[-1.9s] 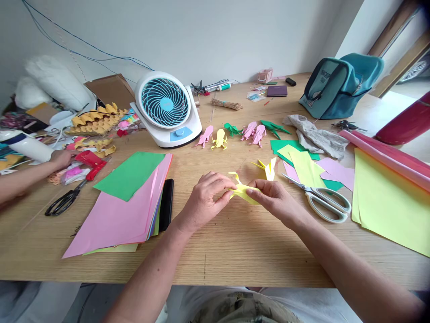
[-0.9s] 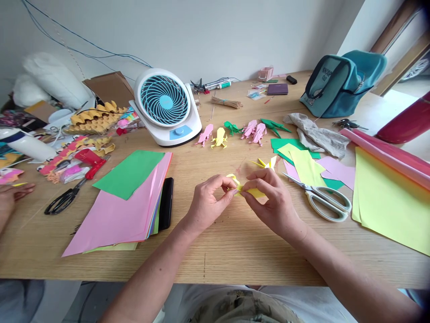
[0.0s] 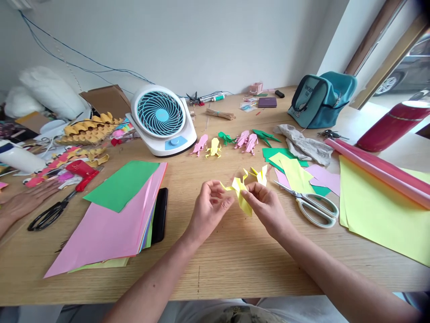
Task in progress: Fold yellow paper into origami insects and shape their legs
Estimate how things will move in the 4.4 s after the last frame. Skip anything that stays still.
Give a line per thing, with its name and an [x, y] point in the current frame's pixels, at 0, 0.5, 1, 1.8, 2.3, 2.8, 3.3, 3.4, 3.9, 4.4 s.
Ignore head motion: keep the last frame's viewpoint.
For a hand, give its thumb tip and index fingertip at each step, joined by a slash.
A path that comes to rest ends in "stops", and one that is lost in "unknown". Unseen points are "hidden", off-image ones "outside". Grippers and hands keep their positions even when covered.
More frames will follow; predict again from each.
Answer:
yellow origami insect with bent legs: [241, 192] [227, 193] [229, 200] [233, 198] [228, 196] [226, 197] [226, 198] [226, 199] [230, 197] [232, 197]
left hand: [233, 196]/[222, 184] [229, 195]/[226, 197] [232, 204]/[230, 206] [239, 203]/[235, 202] [231, 198]/[232, 199] [234, 198]/[232, 203] [235, 199]/[233, 203] stops
right hand: [240, 189]/[245, 198] [235, 197]/[237, 199] [236, 204]/[234, 195] [239, 198]/[241, 198] [239, 200]/[234, 199] [239, 203]/[232, 204] [240, 203]/[235, 205] [239, 204]/[235, 205] [241, 198]/[239, 200] [242, 197]/[240, 200]

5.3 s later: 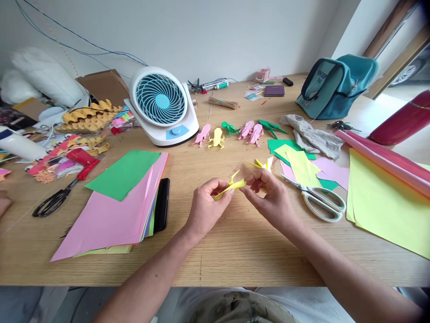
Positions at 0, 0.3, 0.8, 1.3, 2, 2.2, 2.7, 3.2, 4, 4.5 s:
left hand: [234, 189]/[232, 193] [234, 190]/[233, 194] [232, 191]/[233, 194] [231, 191]/[232, 194] [230, 193]/[234, 190] [231, 193]/[235, 187] [232, 193]/[233, 195] [230, 197]/[234, 197] [232, 195]/[242, 191] [226, 193]/[238, 188]
right hand: [243, 187]/[247, 185] [242, 186]/[246, 185] [242, 186]/[246, 187] [242, 188]/[242, 182] [242, 188]/[244, 193] [243, 187]/[243, 192] [244, 190]/[242, 196] [242, 193]/[239, 195] [246, 189]/[237, 186] [248, 191]/[238, 189]

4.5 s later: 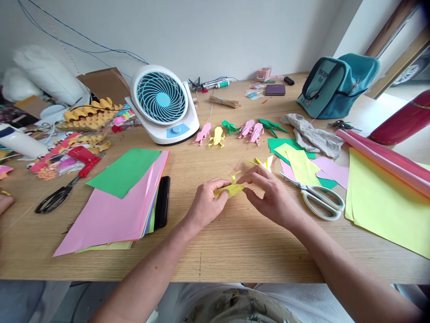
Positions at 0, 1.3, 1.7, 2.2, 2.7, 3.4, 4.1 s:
left hand: [226, 191]/[237, 187] [238, 188]/[241, 189] [239, 188]/[237, 191] [238, 192]/[241, 202] [237, 187]/[242, 189] [239, 188]/[233, 188] [238, 187]/[236, 185]
right hand: [248, 189]/[238, 186] [240, 187]/[243, 185] [240, 186]/[246, 190] [244, 196]/[239, 166] [241, 187]/[249, 187] [237, 189]/[240, 186] [242, 185]/[244, 182]

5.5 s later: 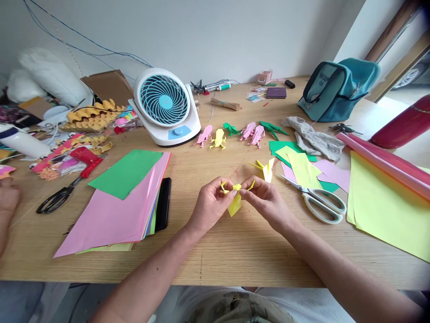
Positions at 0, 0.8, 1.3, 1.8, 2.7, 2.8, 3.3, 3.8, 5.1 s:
yellow origami insect with bent legs: [236, 197] [232, 200] [234, 198] [232, 196] [232, 197] [232, 197] [229, 203] [230, 202] [243, 184]
left hand: [239, 191]/[234, 193] [238, 191]/[235, 194] [238, 193]/[237, 197] [237, 194]/[237, 199] [237, 190]/[236, 195] [239, 191]/[238, 196] [237, 189]/[235, 194] [236, 187]/[233, 191] [250, 198]/[246, 181]
right hand: [238, 192]/[244, 194] [240, 187]/[240, 191] [240, 188]/[243, 192] [238, 193]/[242, 192] [241, 188]/[244, 193] [239, 189]/[244, 192] [241, 187]/[245, 188] [228, 199]/[234, 198] [243, 189]/[244, 188]

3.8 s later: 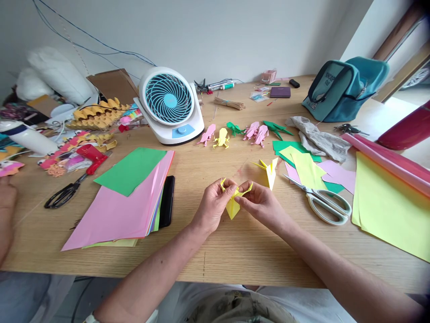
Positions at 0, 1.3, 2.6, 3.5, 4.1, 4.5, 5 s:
yellow origami insect with bent legs: [234, 201] [247, 183] [240, 188] [238, 186] [227, 179] [235, 183] [240, 178]
left hand: [240, 186]/[236, 190] [254, 197]/[250, 180] [241, 187]/[241, 186] [241, 186]/[241, 191] [230, 177]/[226, 185] [237, 182]/[243, 185] [237, 185]/[242, 186]
right hand: [232, 198]/[238, 197] [247, 188]/[248, 187] [242, 186]/[246, 190] [238, 187]/[243, 190] [238, 184]/[237, 188] [241, 186]/[238, 201] [243, 183]/[250, 192]

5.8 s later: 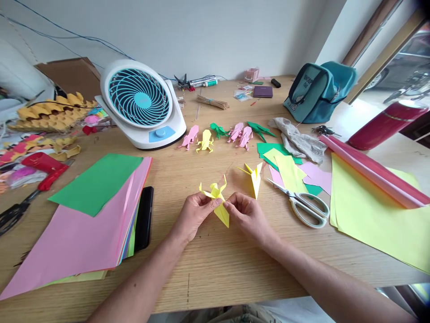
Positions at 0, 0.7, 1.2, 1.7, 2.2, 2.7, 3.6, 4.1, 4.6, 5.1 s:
yellow origami insect with bent legs: [218, 199] [217, 200] [213, 195] [206, 192] [206, 190] [207, 192] [206, 193] [209, 190] [202, 157] [211, 163]
partly folded yellow origami piece: [255, 179] [255, 179] [255, 179] [246, 178] [241, 184] [240, 185] [245, 173] stops
white-handled scissors: [302, 204] [302, 204] [302, 204] [302, 204] [302, 204] [302, 204] [297, 201] [294, 213] [249, 216] [246, 224]
left hand: [225, 201]/[221, 203] [224, 201]/[218, 203] [218, 197]/[214, 197] [210, 192]/[206, 194] [212, 191]/[209, 191] [215, 191]/[211, 192] [214, 192]/[208, 193] [216, 194]/[210, 193] [210, 153]/[205, 158] [219, 160]/[215, 164]
right hand: [221, 202]/[229, 212] [223, 206]/[227, 215] [243, 188]/[240, 185] [250, 178]/[249, 175] [247, 179]/[246, 179] [244, 182]/[241, 179] [297, 204]/[297, 196] [295, 222]/[296, 213] [244, 221]/[235, 222] [241, 232]/[234, 233]

